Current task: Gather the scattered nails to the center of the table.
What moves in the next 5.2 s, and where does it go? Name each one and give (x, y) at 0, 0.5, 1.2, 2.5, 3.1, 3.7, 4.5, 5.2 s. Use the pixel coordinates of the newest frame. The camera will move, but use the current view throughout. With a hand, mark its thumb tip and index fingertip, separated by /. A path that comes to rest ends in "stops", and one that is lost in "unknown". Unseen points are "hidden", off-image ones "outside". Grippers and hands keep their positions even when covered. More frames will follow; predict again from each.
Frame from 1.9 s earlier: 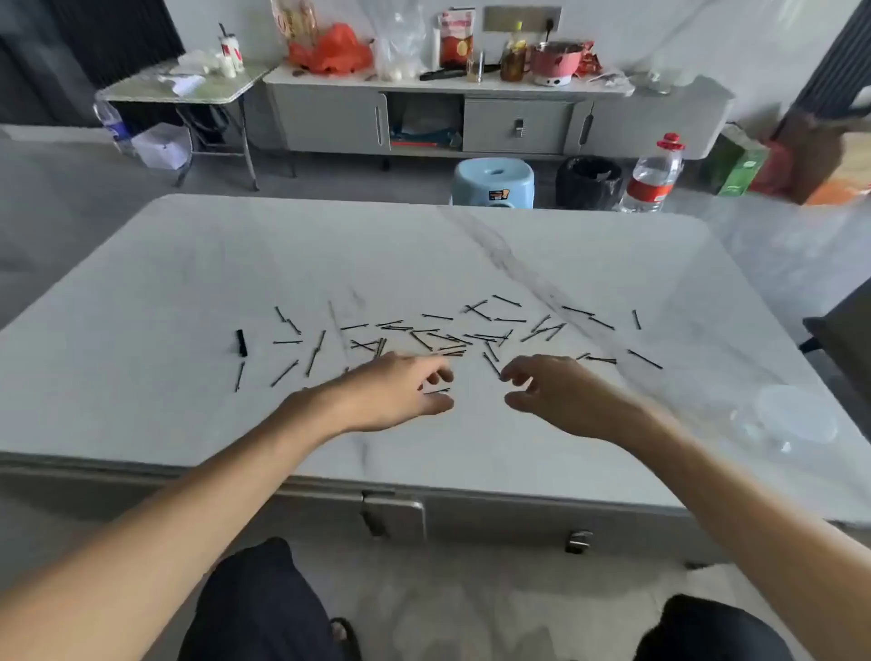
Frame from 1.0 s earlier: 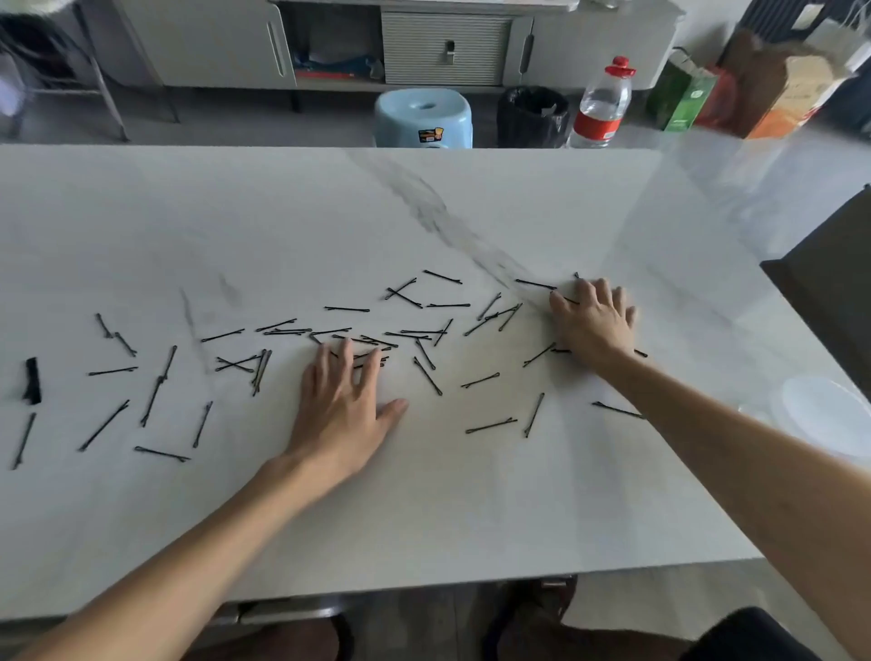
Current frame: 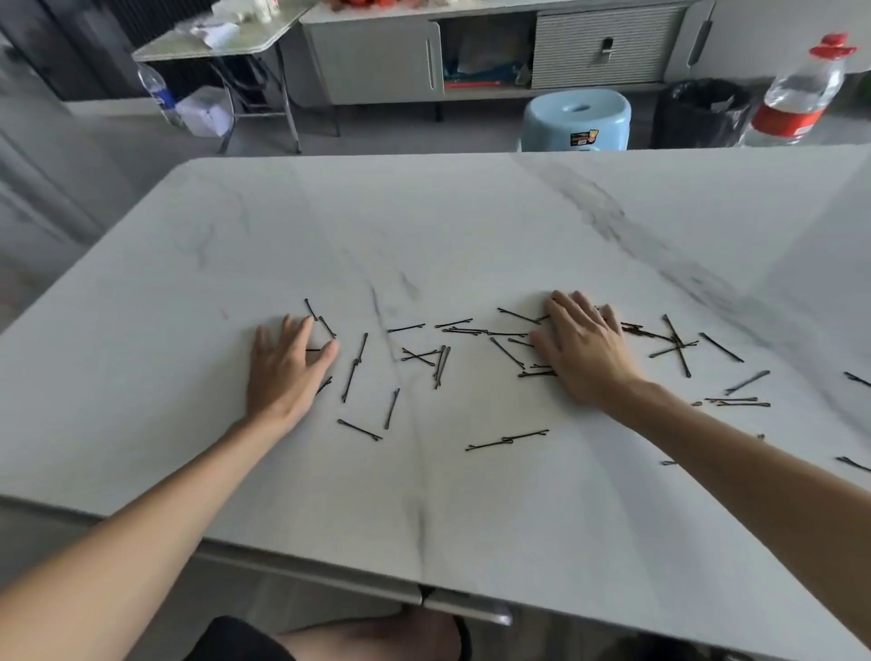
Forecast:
bunch of thin black nails (hairpins): (490, 354) (496, 351) (539, 368) (570, 387) (555, 377) (559, 370) (548, 384) (573, 411)
thick black hair clip: hidden hidden (383, 415) (547, 410) stops
left hand: (335, 342)/(312, 319) (358, 323)/(339, 320) (350, 394)/(316, 371) (539, 497)/(502, 413) (491, 416)/(458, 370) (504, 376)/(467, 334) (512, 391)/(481, 357) (689, 521)/(663, 470)
right hand: (537, 334)/(547, 315) (499, 344)/(503, 320) (725, 394)/(764, 379) (651, 641)/(627, 493) (641, 415)/(675, 364) (646, 337)/(677, 310) (588, 405)/(624, 365) outside

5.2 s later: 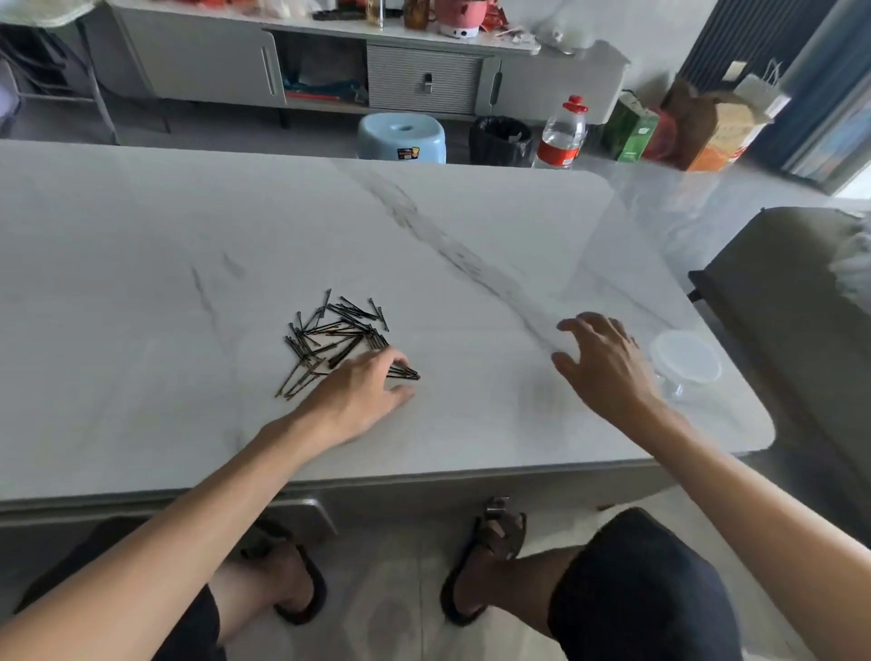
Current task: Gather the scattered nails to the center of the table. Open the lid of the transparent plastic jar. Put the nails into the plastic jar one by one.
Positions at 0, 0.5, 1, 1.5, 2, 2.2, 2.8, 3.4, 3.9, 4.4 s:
transparent plastic jar: (672, 376) (535, 374) (394, 371) (385, 372) (392, 375) (386, 353) (364, 334) (306, 311) (308, 316) (342, 335)
translucent white jar lid: (686, 357) (553, 349) (400, 339) (397, 345) (412, 351) (458, 319) (465, 354) (435, 351) stops
left hand: (418, 388)/(410, 365) (499, 414)/(489, 375) (429, 394)/(396, 313) (404, 396)/(388, 314) (407, 400)/(393, 302) (400, 377)/(374, 299) (375, 359)/(346, 286) (326, 330)/(273, 271) (323, 337)/(270, 276) (342, 357)/(306, 284)
right hand: (564, 353)/(574, 324) (600, 359)/(614, 315) (372, 343)/(394, 310) (375, 345)/(393, 314) (420, 386)/(399, 310) (437, 356)/(453, 289) (437, 362)/(457, 316) (401, 370)/(405, 366) (404, 355)/(402, 356) (349, 316)/(347, 308)

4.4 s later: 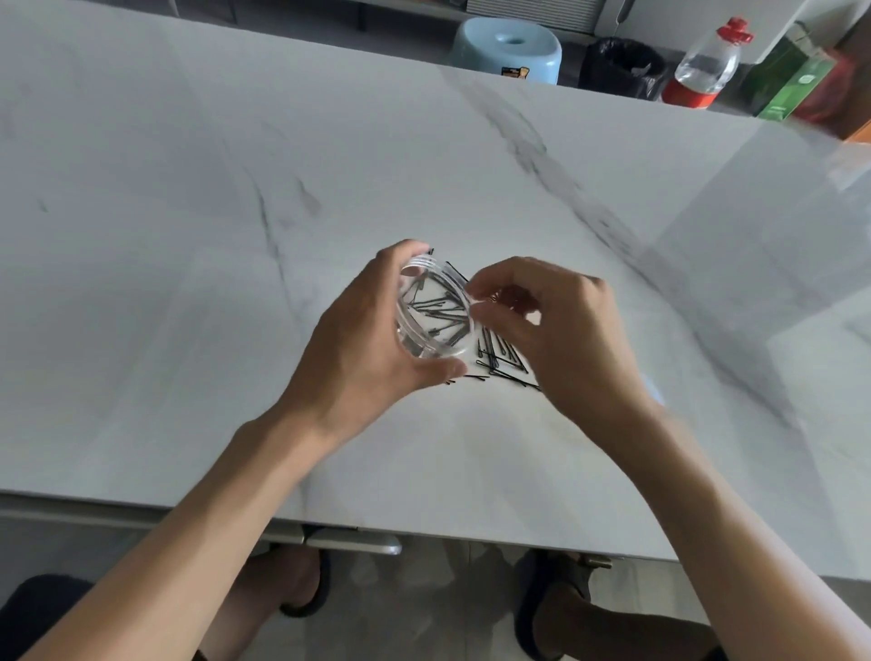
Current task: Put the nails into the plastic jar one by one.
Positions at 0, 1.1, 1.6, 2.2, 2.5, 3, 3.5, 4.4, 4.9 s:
transparent plastic jar: (434, 311) (415, 300) (412, 302) (414, 304) (406, 295) (413, 300) (422, 308) (385, 283) (395, 286)
left hand: (471, 373)/(429, 250) (449, 360)/(404, 245) (445, 360)/(401, 246) (448, 359)/(401, 246) (441, 352)/(392, 242) (446, 358)/(400, 246) (458, 366)/(415, 247) (426, 342)/(368, 232) (432, 346)/(377, 236)
right hand: (486, 309)/(484, 297) (506, 308)/(508, 311) (538, 347)/(533, 354) (485, 288)/(481, 287) (503, 355)/(503, 360) (493, 355)/(502, 356) (493, 275)/(493, 275) (503, 357)/(485, 358) (493, 362)/(480, 363)

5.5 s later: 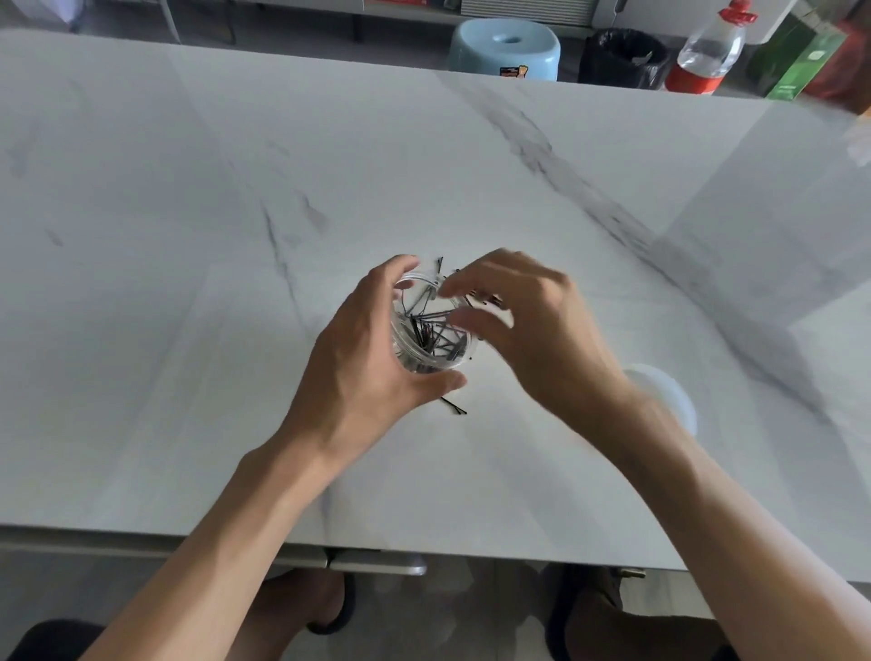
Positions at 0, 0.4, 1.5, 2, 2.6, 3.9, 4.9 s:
transparent plastic jar: (431, 323) (404, 295) (359, 268) (355, 264) (354, 269) (360, 273) (341, 264)
left hand: (467, 384)/(421, 262) (448, 353)/(385, 241) (413, 326)/(330, 204) (409, 321)/(324, 202) (404, 325)/(325, 204) (408, 326)/(332, 217) (390, 312)/(315, 209)
right hand: (455, 312)/(449, 303) (514, 311)/(523, 314) (490, 290)/(490, 283) (500, 266)/(494, 255) (499, 263)/(491, 273) (517, 293)/(513, 297) (467, 269)/(456, 271)

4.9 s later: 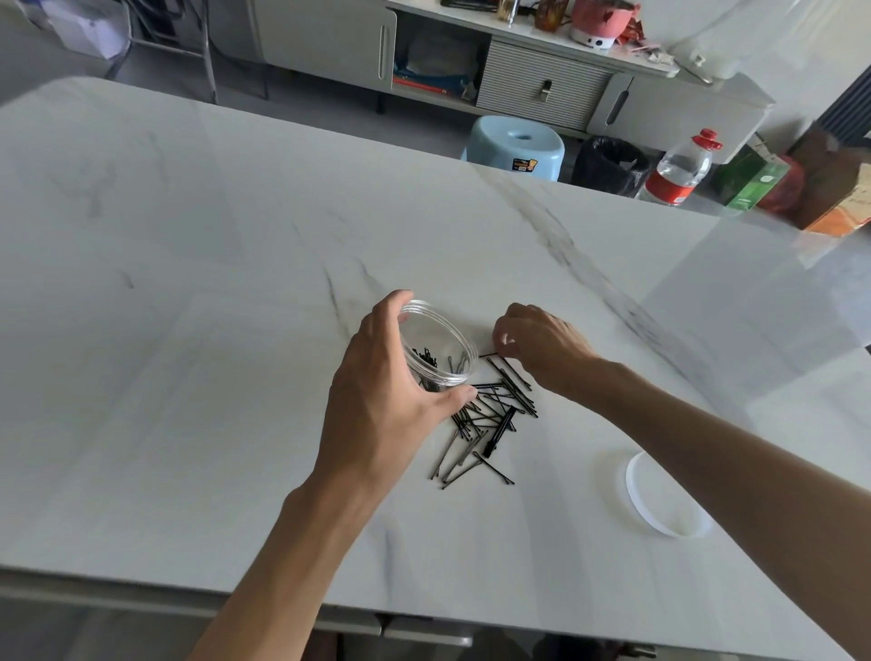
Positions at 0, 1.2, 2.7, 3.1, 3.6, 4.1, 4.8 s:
transparent plastic jar: (435, 346) (434, 349) (414, 343) (424, 352) (405, 346) (415, 351) (417, 347)
left hand: (474, 391)/(419, 298) (477, 395)/(418, 302) (455, 385)/(393, 296) (462, 392)/(404, 304) (447, 387)/(385, 298) (457, 389)/(397, 300) (458, 393)/(400, 304)
right hand: (510, 346)/(500, 348) (544, 372)/(529, 364) (560, 394)/(549, 401) (445, 329)/(444, 332) (468, 376)/(455, 371) (498, 326)/(494, 322) (491, 387)/(486, 381)

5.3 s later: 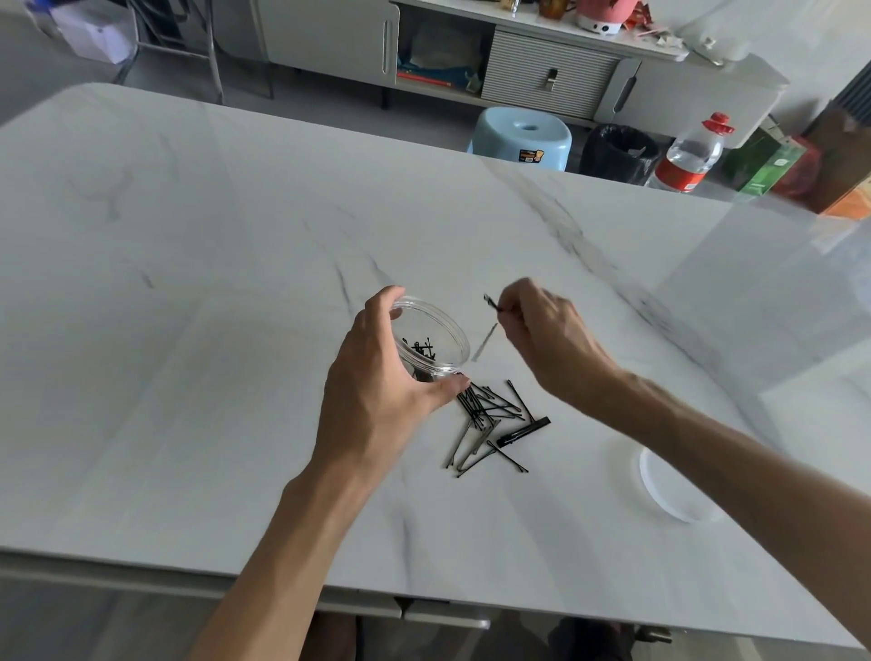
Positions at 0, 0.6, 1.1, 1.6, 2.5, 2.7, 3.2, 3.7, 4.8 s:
transparent plastic jar: (429, 339) (404, 334) (359, 319) (378, 325) (420, 340) (403, 329) (403, 330) (413, 334) (418, 334)
left hand: (470, 380)/(408, 293) (448, 371)/(381, 283) (405, 351)/(332, 276) (423, 359)/(350, 280) (457, 375)/(395, 286) (448, 370)/(380, 283) (447, 370)/(383, 286) (456, 374)/(393, 285) (461, 374)/(398, 290)
right hand: (507, 310)/(507, 313) (456, 300)/(445, 293) (442, 331)/(430, 333) (467, 398)/(473, 393) (441, 311)/(429, 303) (476, 347)/(476, 334) (488, 385)/(481, 389) (479, 306)/(474, 309) (522, 395)/(516, 398)

